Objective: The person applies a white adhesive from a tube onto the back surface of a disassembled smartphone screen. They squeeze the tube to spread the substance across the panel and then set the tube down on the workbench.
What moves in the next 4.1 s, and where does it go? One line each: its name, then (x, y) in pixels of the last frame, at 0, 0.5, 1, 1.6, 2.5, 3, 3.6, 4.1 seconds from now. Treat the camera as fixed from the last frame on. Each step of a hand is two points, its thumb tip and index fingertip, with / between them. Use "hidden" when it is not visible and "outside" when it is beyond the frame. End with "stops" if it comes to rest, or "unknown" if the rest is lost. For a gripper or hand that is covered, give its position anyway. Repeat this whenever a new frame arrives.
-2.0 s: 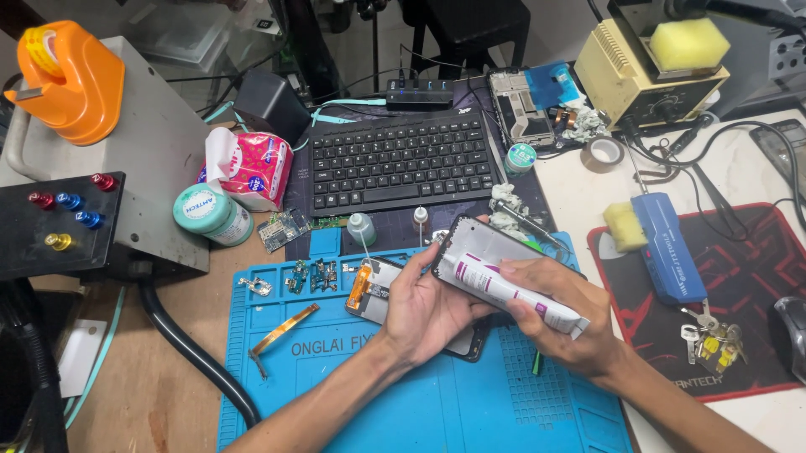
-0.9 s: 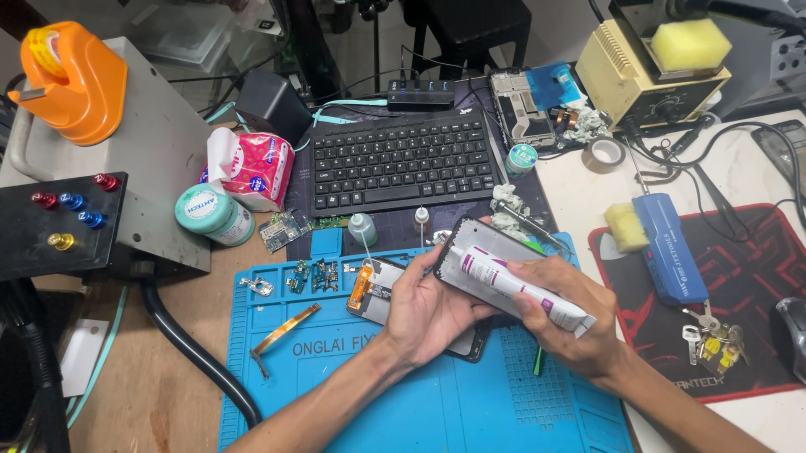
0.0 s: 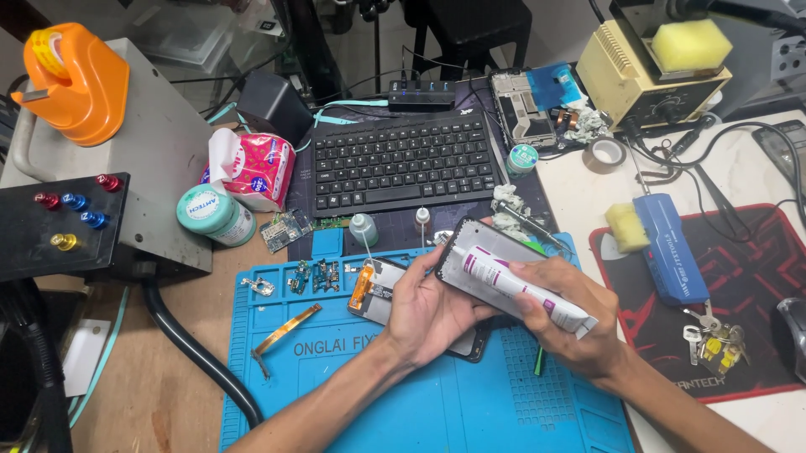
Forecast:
white and purple adhesive tube: (525, 291) (528, 289) (529, 288) (530, 284) (532, 280) (531, 276) (628, 232) (627, 200)
grey phone screen panel with black rim: (501, 266) (502, 268) (501, 268) (501, 272) (503, 273) (502, 273) (492, 247) (521, 273)
left hand: (444, 244)/(494, 223) (444, 244)/(494, 223) (445, 246)/(496, 224) (445, 245)/(497, 224) (446, 246)/(496, 224) (447, 248)/(495, 223) (398, 218)/(452, 199) (430, 237)/(497, 233)
right hand: (521, 302)/(521, 273) (524, 297)/(525, 269) (524, 296)/(525, 267) (526, 293)/(529, 265) (527, 289)/(530, 261) (527, 288)/(531, 260) (631, 250)/(645, 210) (661, 200)/(625, 175)

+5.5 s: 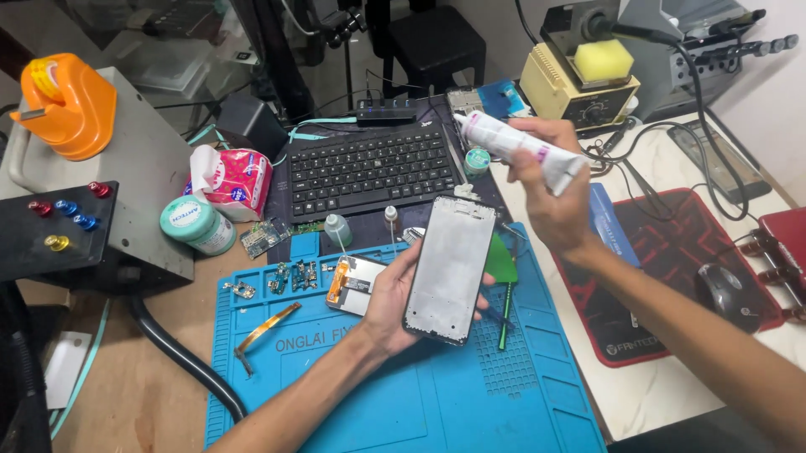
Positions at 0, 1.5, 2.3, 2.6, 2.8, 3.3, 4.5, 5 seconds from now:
white and purple adhesive tube: (521, 150) (520, 252) (519, 253) (517, 254) (516, 256) (466, 297) stops
grey phone screen panel with black rim: (450, 269) (453, 284) (454, 285) (454, 285) (453, 283) (440, 269) stops
left hand: (423, 239)/(478, 251) (430, 256)/(457, 229) (432, 257)/(459, 230) (434, 258)/(462, 233) (432, 250)/(463, 231) (423, 237)/(462, 279) (430, 245)/(457, 285) (431, 245)/(461, 284)
right hand: (517, 150)/(517, 123) (517, 257)/(524, 233) (514, 258)/(521, 235) (513, 259)/(520, 238) (512, 265)/(516, 242) (470, 308)/(453, 283) (463, 305)/(452, 282) (462, 303)/(451, 281)

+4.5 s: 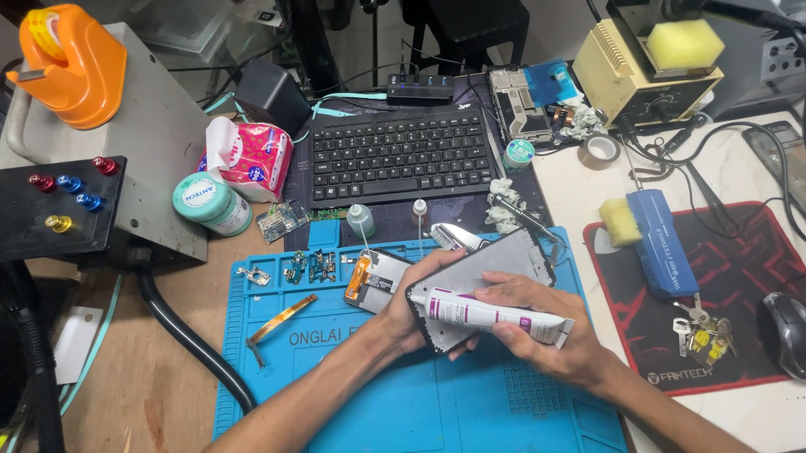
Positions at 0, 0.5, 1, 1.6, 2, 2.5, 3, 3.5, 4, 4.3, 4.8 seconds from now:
white and purple adhesive tube: (496, 318) (495, 317) (495, 315) (495, 315) (496, 314) (514, 308) (495, 325) stops
grey phone screen panel with black rim: (480, 287) (480, 286) (481, 285) (480, 283) (478, 280) (472, 268) stops
left hand: (465, 253)/(493, 302) (465, 253)/(497, 301) (465, 252)/(495, 304) (462, 249)/(498, 296) (459, 249)/(499, 291) (447, 244)/(502, 264) (441, 244)/(485, 252) (442, 245)/(492, 259) stops
right hand: (498, 326)/(487, 299) (497, 324)/(486, 297) (496, 323)/(486, 294) (498, 323)/(486, 296) (497, 322)/(485, 292) (514, 315)/(508, 287) (493, 332)/(481, 305) stops

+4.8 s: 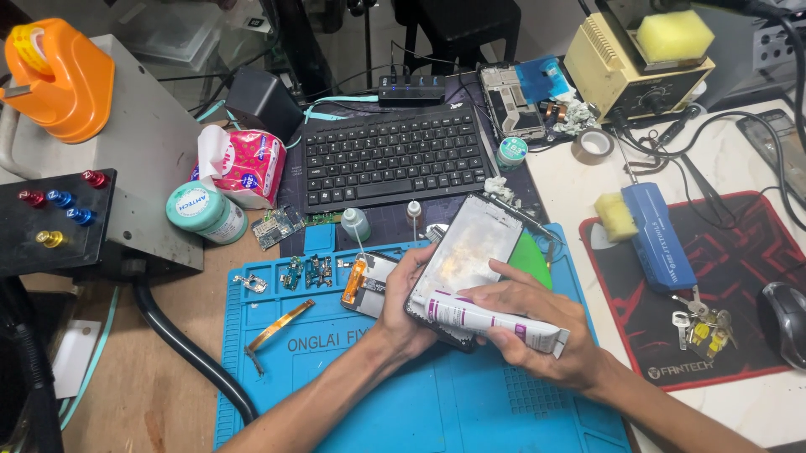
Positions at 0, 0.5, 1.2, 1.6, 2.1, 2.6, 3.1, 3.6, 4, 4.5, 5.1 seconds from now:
white and purple adhesive tube: (494, 323) (495, 319) (495, 321) (497, 317) (497, 318) (500, 314) (502, 312) (501, 315) (538, 273) (572, 250) (571, 252)
grey phone screen panel with black rim: (463, 268) (464, 269) (463, 269) (464, 269) (464, 268) (464, 270) (465, 270) (465, 268) (465, 272) (475, 281) (476, 282)
left hand: (436, 248)/(483, 259) (437, 246)/(490, 257) (438, 246)/(491, 257) (438, 246)/(488, 260) (436, 248)/(487, 261) (438, 246)/(491, 263) (438, 245)/(491, 267) (437, 245)/(491, 266) (439, 249)/(494, 275) (451, 250)/(507, 278) (449, 248)/(510, 276)
right hand: (489, 331)/(478, 303) (492, 326)/(481, 299) (491, 328)/(481, 300) (494, 327)/(487, 302) (494, 328)/(486, 299) (495, 323)/(487, 296) (496, 320)/(490, 298) (497, 322)/(490, 300) (532, 278)/(534, 248) (571, 244)/(573, 226) (567, 247)/(570, 229)

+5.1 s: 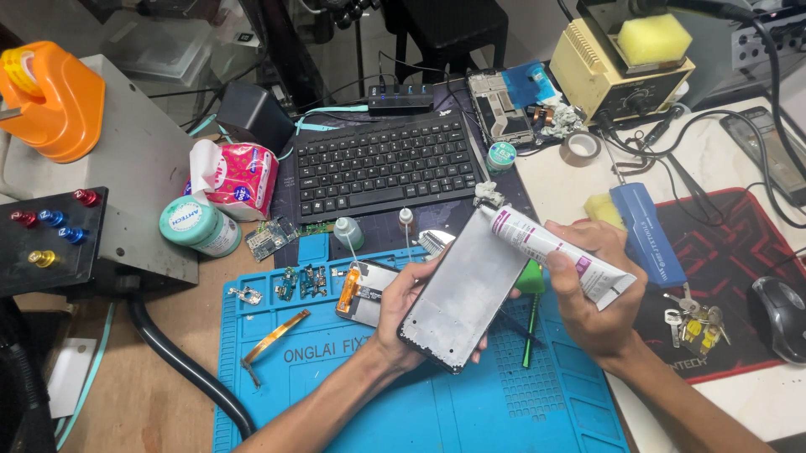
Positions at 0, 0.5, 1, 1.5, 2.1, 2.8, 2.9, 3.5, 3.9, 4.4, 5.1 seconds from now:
white and purple adhesive tube: (558, 254) (557, 256) (556, 257) (554, 257) (554, 258) (553, 261) (552, 260) (551, 263) (549, 265) (549, 266) (506, 324)
left hand: (438, 254)/(499, 280) (440, 256)/(499, 275) (439, 262)/(502, 267) (438, 261)/(501, 265) (439, 261)/(502, 265) (439, 260)/(503, 268) (439, 263)/(501, 267) (439, 261)/(501, 267) (440, 261)/(500, 264) (439, 261)/(501, 263) (436, 261)/(491, 277)
right hand: (553, 249)/(556, 231) (555, 251)/(554, 232) (553, 257)/(555, 232) (550, 258)/(551, 233) (549, 260)/(551, 235) (547, 263)/(550, 239) (549, 260)/(552, 237) (548, 265)/(548, 240) (544, 270)/(545, 244) (546, 269)/(545, 242) (501, 329)/(499, 308)

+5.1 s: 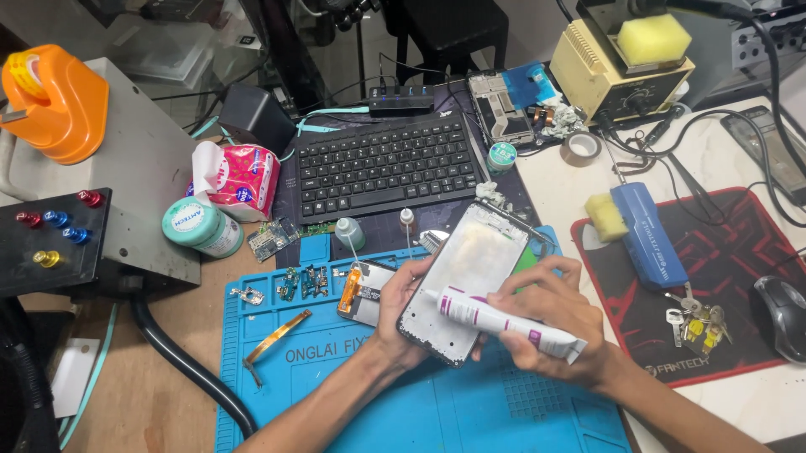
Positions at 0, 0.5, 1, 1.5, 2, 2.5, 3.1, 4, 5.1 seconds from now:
white and purple adhesive tube: (506, 323) (494, 334) (497, 329) (497, 331) (499, 324) (517, 297) (533, 275) stops
right hand: (500, 329)/(499, 307) (488, 336)/(486, 316) (491, 331)/(488, 312) (490, 334)/(487, 314) (495, 327)/(488, 301) (515, 308)/(515, 280) (530, 280)/(533, 256) (529, 282)/(534, 262) (524, 284)/(529, 266)

